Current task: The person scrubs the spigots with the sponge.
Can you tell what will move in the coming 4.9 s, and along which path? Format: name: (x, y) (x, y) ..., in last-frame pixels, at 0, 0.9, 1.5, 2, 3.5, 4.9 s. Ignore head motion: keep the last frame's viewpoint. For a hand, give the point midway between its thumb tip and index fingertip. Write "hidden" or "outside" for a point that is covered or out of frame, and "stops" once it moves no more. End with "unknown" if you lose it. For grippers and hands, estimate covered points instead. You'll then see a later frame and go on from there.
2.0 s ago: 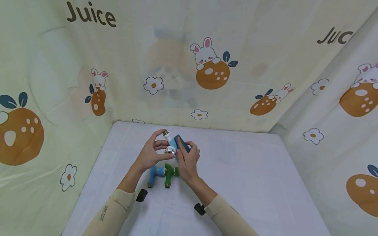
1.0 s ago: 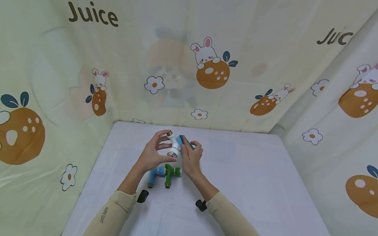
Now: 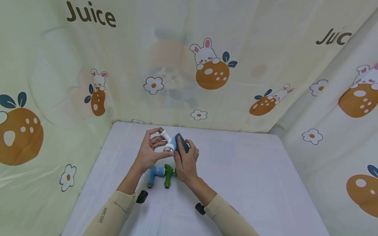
white spigot with chrome knob: (168, 141) (172, 144) (163, 138) (163, 138) (169, 148) (166, 150)
left hand: (174, 140) (177, 143) (167, 136) (167, 136) (180, 148) (178, 146)
right hand: (184, 143) (188, 140) (186, 145) (179, 144) (193, 135) (181, 144)

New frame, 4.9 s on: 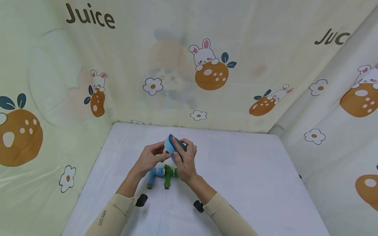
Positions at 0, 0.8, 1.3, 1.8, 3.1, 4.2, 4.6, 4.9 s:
white spigot with chrome knob: (166, 151) (165, 151) (169, 152) (167, 143) (166, 141) (164, 138) (163, 138) (166, 141)
blue scrubbing sponge: (174, 146) (174, 144) (180, 139) (181, 142) (177, 140) (177, 145) (174, 146) (174, 146)
left hand: (178, 147) (177, 146) (179, 149) (176, 142) (175, 140) (169, 135) (171, 136) (173, 138)
right hand: (181, 144) (180, 144) (184, 138) (188, 139) (183, 139) (186, 143) (180, 144) (182, 142)

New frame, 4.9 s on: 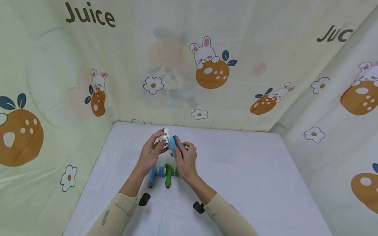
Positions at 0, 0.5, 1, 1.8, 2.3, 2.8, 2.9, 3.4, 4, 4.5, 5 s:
white spigot with chrome knob: (166, 140) (173, 144) (166, 146) (170, 147) (168, 156) (172, 150) (172, 150) (174, 150) (163, 154) (172, 151) (179, 152)
blue scrubbing sponge: (175, 145) (179, 143) (177, 144) (178, 143) (174, 143) (177, 142) (177, 142) (180, 141) (172, 146) (179, 142) (185, 142)
left hand: (173, 137) (177, 139) (173, 139) (178, 141) (179, 146) (182, 147) (183, 148) (183, 149) (177, 147) (182, 150) (188, 152)
right hand: (182, 141) (186, 142) (186, 138) (187, 137) (181, 141) (185, 138) (185, 137) (189, 136) (179, 146) (185, 139) (193, 138)

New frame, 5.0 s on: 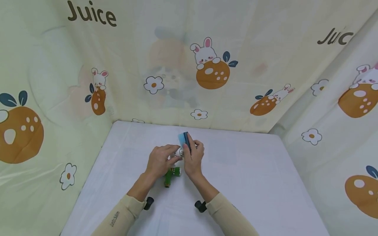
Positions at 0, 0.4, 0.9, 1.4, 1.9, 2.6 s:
white spigot with chrome knob: (178, 152) (181, 155) (189, 159) (193, 169) (193, 173) (193, 174)
blue scrubbing sponge: (185, 142) (190, 145) (203, 146) (206, 149) (205, 152) (204, 153)
left hand: (188, 152) (190, 155) (198, 158) (202, 166) (203, 170) (203, 171)
right hand: (193, 138) (198, 141) (211, 143) (214, 145) (212, 147) (211, 148)

